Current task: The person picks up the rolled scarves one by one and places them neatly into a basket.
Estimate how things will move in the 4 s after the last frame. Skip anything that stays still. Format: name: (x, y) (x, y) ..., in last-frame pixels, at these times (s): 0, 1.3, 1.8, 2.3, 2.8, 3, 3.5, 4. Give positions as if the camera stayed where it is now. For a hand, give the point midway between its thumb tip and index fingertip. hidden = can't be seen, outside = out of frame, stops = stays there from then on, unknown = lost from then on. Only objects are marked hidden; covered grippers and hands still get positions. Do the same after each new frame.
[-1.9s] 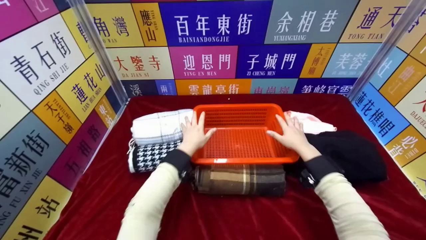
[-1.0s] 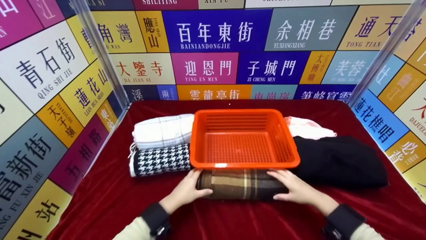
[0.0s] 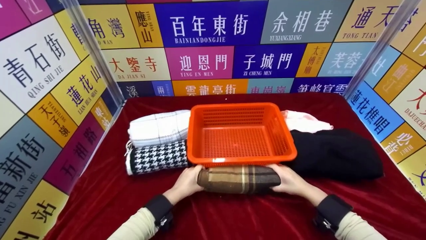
brown plaid rolled scarf: (239, 180) (243, 111) (240, 117) (238, 124) (239, 127) stops
left hand: (209, 176) (210, 105) (210, 108) (212, 117) (216, 120) (224, 106) (204, 105) (171, 150)
right hand: (272, 174) (283, 98) (271, 109) (276, 104) (271, 99) (265, 90) (291, 127) (282, 189)

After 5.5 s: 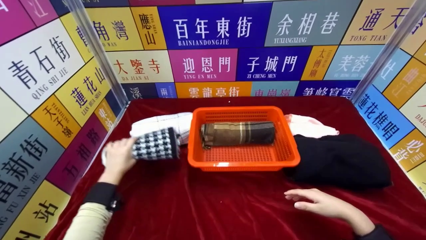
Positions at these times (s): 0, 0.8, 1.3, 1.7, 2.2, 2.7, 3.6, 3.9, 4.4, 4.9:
black and white houndstooth rolled scarf: (146, 146) (227, 181) (248, 188) (246, 188) (243, 190) (243, 189) (247, 127) (245, 117) (240, 143) (239, 148)
left hand: (140, 145) (214, 169) (239, 180) (233, 182) (223, 184) (223, 182) (223, 119) (221, 109) (220, 144) (219, 146)
right hand: (295, 196) (293, 188) (268, 179) (266, 181) (270, 187) (269, 184) (282, 122) (274, 111) (266, 133) (269, 138)

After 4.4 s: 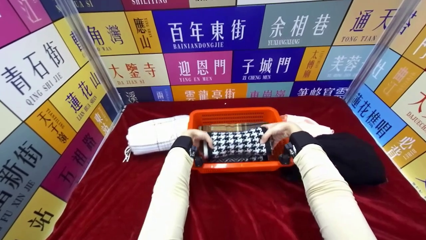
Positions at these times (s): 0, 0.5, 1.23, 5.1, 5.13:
black rolled scarf: (345, 159) (345, 159) (345, 159) (286, 199) (282, 200)
left hand: (217, 145) (216, 148) (229, 116) (227, 197) (223, 198)
right hand: (263, 134) (266, 138) (277, 127) unknown

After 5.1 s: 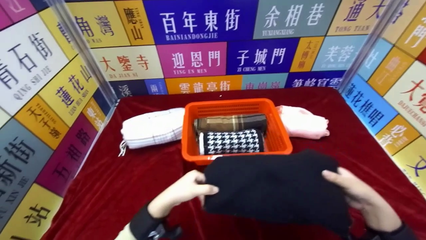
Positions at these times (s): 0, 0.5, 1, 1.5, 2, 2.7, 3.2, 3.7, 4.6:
black rolled scarf: (276, 188) (252, 184) (247, 184) (247, 185) (247, 186) (246, 185) (251, 181) (249, 142) (233, 121)
left hand: (219, 188) (213, 185) (229, 170) (226, 178) (225, 183) (227, 180) (227, 172) (222, 133) (215, 116)

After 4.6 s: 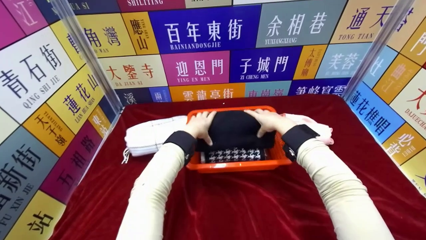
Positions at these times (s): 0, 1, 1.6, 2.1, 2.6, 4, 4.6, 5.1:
pale pink rolled scarf: (311, 127) (311, 127) (311, 127) (308, 127) (305, 126) (272, 184) (235, 197) (238, 206)
left hand: (217, 125) (217, 126) (212, 137) (212, 151) (205, 151) (235, 143) (235, 183) (229, 203)
right hand: (255, 120) (261, 121) (312, 122) unknown

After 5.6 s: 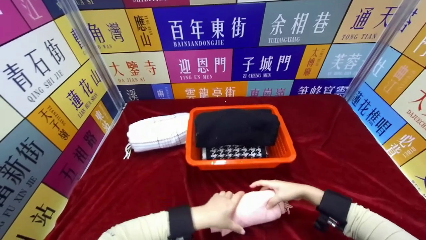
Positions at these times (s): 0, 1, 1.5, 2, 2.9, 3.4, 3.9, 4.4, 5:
pale pink rolled scarf: (251, 209) (244, 204) (244, 200) (246, 175) (240, 149) stops
left hand: (245, 208) (234, 203) (236, 195) (238, 168) (229, 144) (230, 145) (225, 146) (185, 115) (157, 129)
right hand: (262, 193) (260, 198) (258, 193) (259, 169) (255, 144) (256, 147) (256, 144) (274, 166) (290, 198)

